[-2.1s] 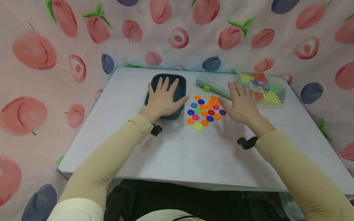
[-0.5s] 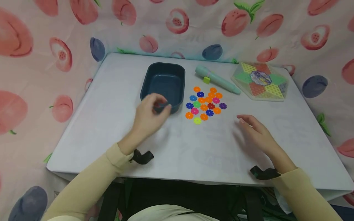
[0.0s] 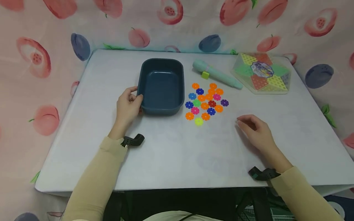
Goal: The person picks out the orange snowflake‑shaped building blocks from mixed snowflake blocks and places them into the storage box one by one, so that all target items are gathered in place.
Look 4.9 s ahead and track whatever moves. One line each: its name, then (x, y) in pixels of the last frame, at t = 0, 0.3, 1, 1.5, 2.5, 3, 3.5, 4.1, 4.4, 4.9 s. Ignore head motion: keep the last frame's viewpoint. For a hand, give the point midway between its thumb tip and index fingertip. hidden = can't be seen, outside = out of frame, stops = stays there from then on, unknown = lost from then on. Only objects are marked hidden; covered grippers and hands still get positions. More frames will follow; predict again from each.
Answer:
orange snowflake block: (219, 109) (219, 109) (220, 109) (221, 113) (188, 84) (181, 77) (170, 77) (164, 75) (161, 75) (155, 75)
right hand: (238, 120) (222, 110) (221, 110) (223, 112) (190, 81) (182, 73) (171, 75) (164, 72) (162, 72) (156, 72)

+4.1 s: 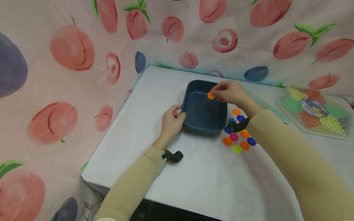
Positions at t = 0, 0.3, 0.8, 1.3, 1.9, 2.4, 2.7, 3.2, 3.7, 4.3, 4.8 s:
orange snowflake block: (211, 95) (208, 95) (201, 93) (196, 95) (194, 99) stops
right hand: (212, 93) (209, 92) (202, 91) (198, 93) (197, 97) (199, 92) (216, 92) (264, 110) (266, 118) (263, 122) (265, 124)

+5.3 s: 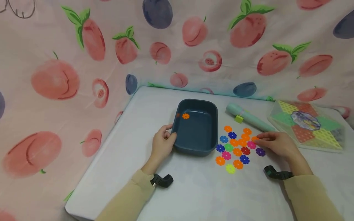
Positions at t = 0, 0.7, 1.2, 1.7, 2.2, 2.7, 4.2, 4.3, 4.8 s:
orange snowflake block: (255, 139) (257, 139) (258, 135) (237, 117) (203, 111) (194, 112) (185, 122) stops
right hand: (256, 139) (258, 139) (261, 132) (239, 113) (204, 108) (195, 110) (188, 121) (189, 121) (190, 118)

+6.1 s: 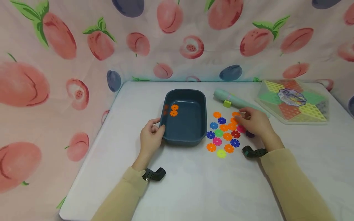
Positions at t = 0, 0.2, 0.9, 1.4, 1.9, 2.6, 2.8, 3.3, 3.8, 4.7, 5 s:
orange snowflake block: (236, 114) (235, 115) (242, 117) (243, 114) (242, 112) (224, 109) (211, 107) (190, 109) (171, 118) stops
right hand: (237, 115) (235, 113) (241, 117) (242, 114) (242, 111) (226, 106) (214, 104) (192, 107) (175, 117) stops

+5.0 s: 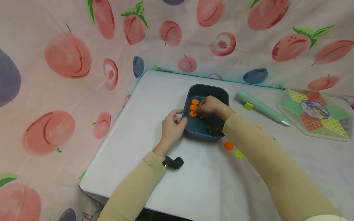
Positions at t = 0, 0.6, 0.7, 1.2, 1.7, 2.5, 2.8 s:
right hand: (197, 112) (198, 112) (198, 111) (204, 102) (249, 111) (259, 128) (259, 129)

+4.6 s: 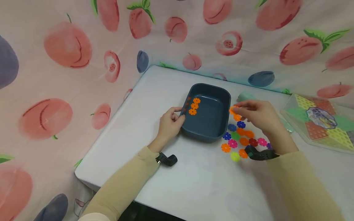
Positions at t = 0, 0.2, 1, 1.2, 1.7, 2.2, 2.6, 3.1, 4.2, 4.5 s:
orange snowflake block: (234, 110) (212, 114) (193, 115) (193, 117) (193, 120) stops
right hand: (233, 108) (213, 112) (196, 113) (196, 116) (198, 117) (220, 103) (253, 115) (254, 133) stops

